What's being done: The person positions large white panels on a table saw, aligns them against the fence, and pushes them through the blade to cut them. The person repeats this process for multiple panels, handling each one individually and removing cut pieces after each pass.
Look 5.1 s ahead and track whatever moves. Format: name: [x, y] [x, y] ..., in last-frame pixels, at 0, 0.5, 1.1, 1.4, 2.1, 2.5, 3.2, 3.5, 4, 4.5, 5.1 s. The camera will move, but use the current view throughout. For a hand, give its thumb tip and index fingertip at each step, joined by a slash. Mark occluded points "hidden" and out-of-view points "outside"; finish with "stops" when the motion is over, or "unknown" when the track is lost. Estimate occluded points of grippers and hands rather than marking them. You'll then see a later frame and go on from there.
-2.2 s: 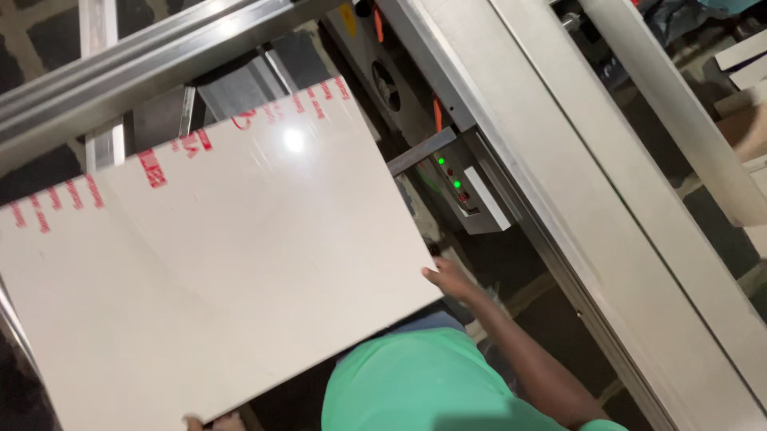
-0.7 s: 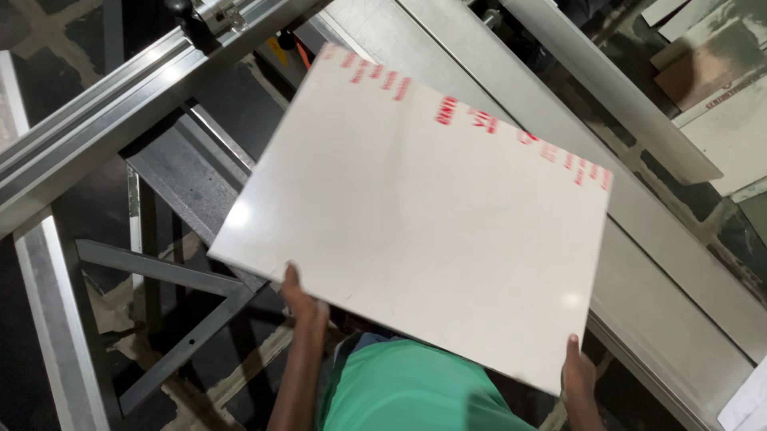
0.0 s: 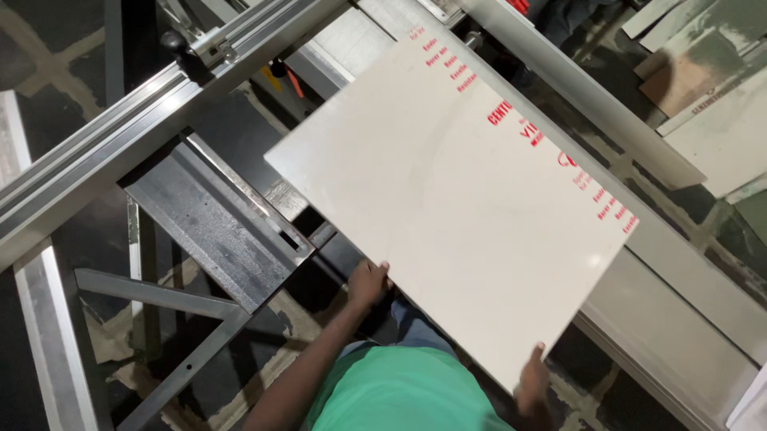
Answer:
large white laminated panel: [458, 204] [458, 164] [452, 165] [448, 168] [399, 158] [401, 144] [405, 126] [407, 127] [394, 121] [372, 113] [374, 130]
aluminium sliding saw table with crosscut fence: [635, 281] [629, 248] [621, 242] [630, 261] [605, 249] [605, 249] [577, 227] [575, 220] [563, 229] [544, 239] [532, 237]
left hand: [386, 262]/[381, 273] [354, 197]/[328, 210] [352, 207]/[323, 218] [344, 218]/[321, 200] [361, 279]/[354, 278] [360, 260]/[347, 263] [355, 247]/[344, 253] [354, 242]/[345, 249] [349, 241]/[337, 249] [351, 233]/[342, 238] [338, 219]/[333, 231]
right hand: [544, 337]/[527, 355] [531, 295]/[512, 308] [526, 286]/[514, 302] [515, 297]/[515, 336] [493, 251]/[492, 232] [480, 228]/[479, 206] [447, 242]/[449, 215] [444, 238]/[447, 213] [439, 242]/[444, 211] [435, 230]/[438, 202] [428, 216]/[430, 188]

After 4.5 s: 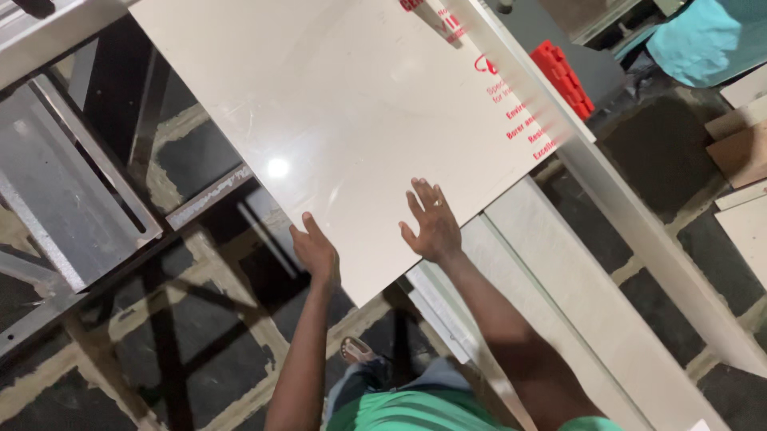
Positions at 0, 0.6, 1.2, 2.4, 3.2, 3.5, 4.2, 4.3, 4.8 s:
large white laminated panel: [342, 84] [344, 104] [295, 87] [240, 90] [262, 94] [273, 87] [316, 131] [323, 138] [330, 149]
aluminium sliding saw table with crosscut fence: [479, 245] [468, 241] [457, 207] [464, 193] [494, 234] [494, 247] [505, 286] stops
left hand: [304, 214]/[302, 219] [296, 198]/[297, 211] [290, 207]/[274, 223] [218, 209]/[221, 235] [252, 214]/[247, 238] [274, 222]/[266, 244] [313, 255]/[299, 271] [318, 262]/[303, 276] [338, 279]/[328, 283]
right hand: [401, 225]/[408, 194] [396, 208]/[402, 177] [365, 191]/[370, 158] [411, 184]/[422, 184] [485, 227]/[490, 232] [501, 241]/[505, 246] [537, 300]/[538, 303] [541, 308]/[543, 311] [537, 372]/[556, 362]

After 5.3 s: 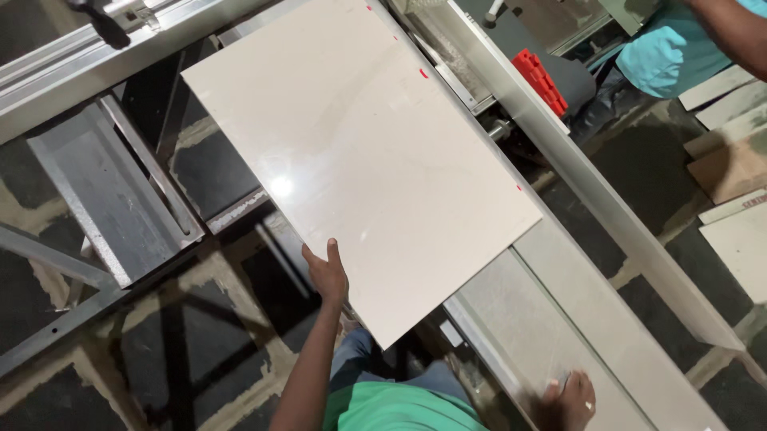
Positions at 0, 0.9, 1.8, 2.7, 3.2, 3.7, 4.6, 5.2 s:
large white laminated panel: [360, 162] [398, 165] [393, 130] [370, 114] [352, 111] [340, 102] [295, 80] [255, 76]
aluminium sliding saw table with crosscut fence: [509, 275] [537, 279] [489, 270] [476, 254] [465, 262] [461, 247] [421, 202] [398, 176]
left hand: [334, 240]/[305, 242] [350, 236]/[311, 231] [343, 204]/[316, 189] [329, 192]/[303, 178] [323, 191]/[287, 180] [352, 238]/[318, 239] [312, 196]/[298, 210] [283, 185]/[278, 209]
right hand: [550, 373]/[574, 362] [461, 281]/[465, 255] [419, 253]/[429, 228] [410, 238]/[422, 207] [401, 233]/[412, 203] [392, 222]/[403, 192] [354, 179]/[363, 150] [386, 177]/[401, 168]

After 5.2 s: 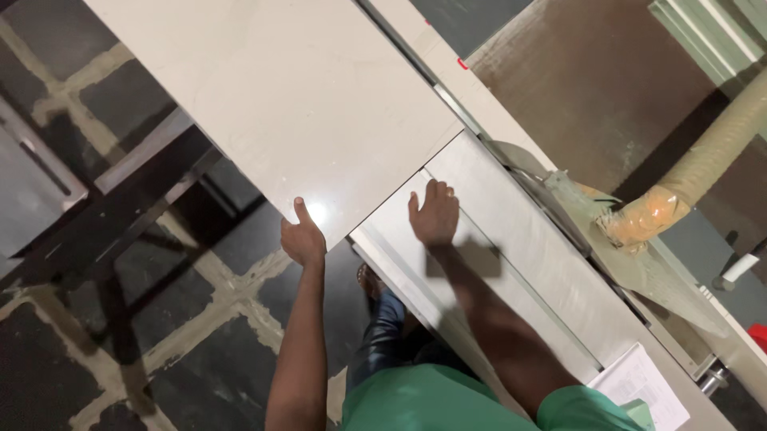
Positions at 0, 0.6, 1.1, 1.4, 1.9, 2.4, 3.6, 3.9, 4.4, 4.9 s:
large white laminated panel: [276, 78] [259, 60] [285, 72] [311, 95] [328, 128] [366, 160] [417, 195] [421, 183] [431, 175] [436, 179]
aluminium sliding saw table with crosscut fence: [425, 198] [418, 193] [438, 221] [453, 244] [471, 279] [515, 290] [558, 347] [538, 349] [521, 355] [524, 350]
left hand: [298, 200]/[292, 223] [290, 198]/[289, 220] [308, 217]/[303, 240] [318, 234]/[313, 254] [339, 262]/[328, 272] [388, 304]/[382, 306] [380, 240]/[340, 227] [379, 227]/[346, 212] [384, 216]/[351, 199] [382, 217]/[354, 201]
right hand: [412, 198]/[430, 189] [429, 192]/[440, 196] [467, 226]/[474, 231] [492, 259]/[498, 268] [522, 303]/[524, 310] [570, 334]/[570, 339] [464, 324]/[473, 303] [464, 315]/[473, 296] [454, 317]/[463, 296] [445, 319]/[459, 294]

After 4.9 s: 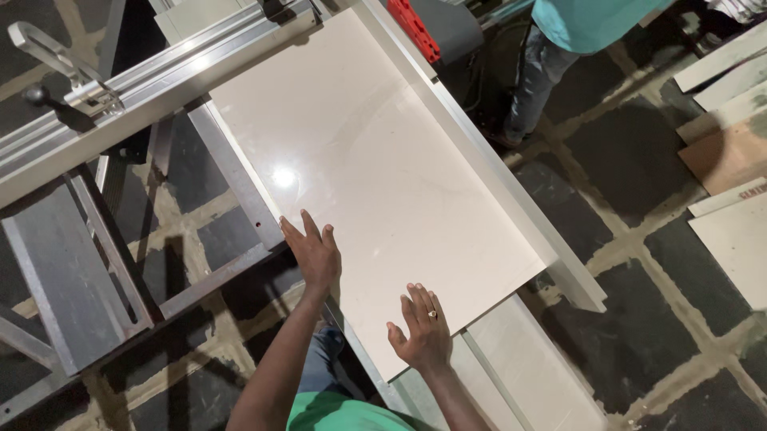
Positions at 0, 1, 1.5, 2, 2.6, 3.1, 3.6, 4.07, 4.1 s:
large white laminated panel: [378, 186] [357, 154] [349, 174] [339, 180] [326, 152] [324, 142] [305, 117] [316, 119] [316, 120]
aluminium sliding saw table with crosscut fence: [467, 347] [467, 317] [455, 294] [449, 282] [436, 258] [424, 227] [416, 207] [430, 212] [431, 213]
left hand: [328, 226]/[301, 212] [336, 222]/[293, 208] [370, 281]/[330, 274] [368, 271]/[343, 273] [372, 273]/[354, 270] [395, 273]/[384, 275] [379, 261]/[375, 246] [390, 250]/[382, 242] [391, 251]/[383, 243]
right hand: [391, 322]/[404, 296] [397, 285]/[407, 255] [383, 267]/[390, 236] [382, 259]/[389, 229] [364, 231]/[371, 200] [331, 223]/[339, 185] [321, 212]/[315, 184] [333, 219]/[326, 195] [335, 220]/[327, 197]

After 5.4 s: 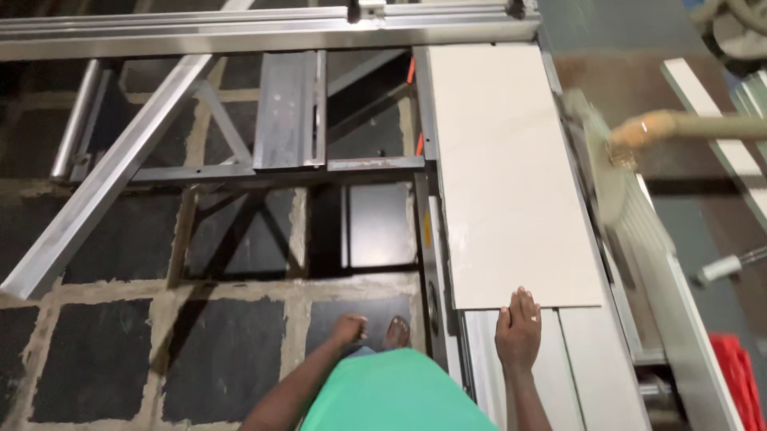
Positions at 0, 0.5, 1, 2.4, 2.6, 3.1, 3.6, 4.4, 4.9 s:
large white laminated panel: [506, 168] [485, 189] [468, 199] [535, 207] [533, 198] [525, 197] [532, 195] [527, 216] [527, 205]
aluminium sliding saw table with crosscut fence: [545, 335] [526, 356] [498, 360] [517, 358] [516, 355] [532, 356] [534, 339] [534, 313] [538, 289]
left hand: [368, 325]/[373, 322] [379, 301]/[376, 301] [435, 213]/[419, 192] [483, 212]/[473, 193] [482, 210]/[472, 191] [486, 205]/[475, 189] [469, 254]/[454, 233] [468, 290]/[447, 279] [474, 275]/[454, 278]
right hand: [503, 309]/[513, 292] [472, 329]/[496, 310] [449, 344]/[475, 325] [470, 307]/[482, 289] [470, 300]/[483, 282] [476, 296]/[490, 275] [485, 284]/[498, 263] [484, 268]/[494, 245] [488, 242]/[495, 219]

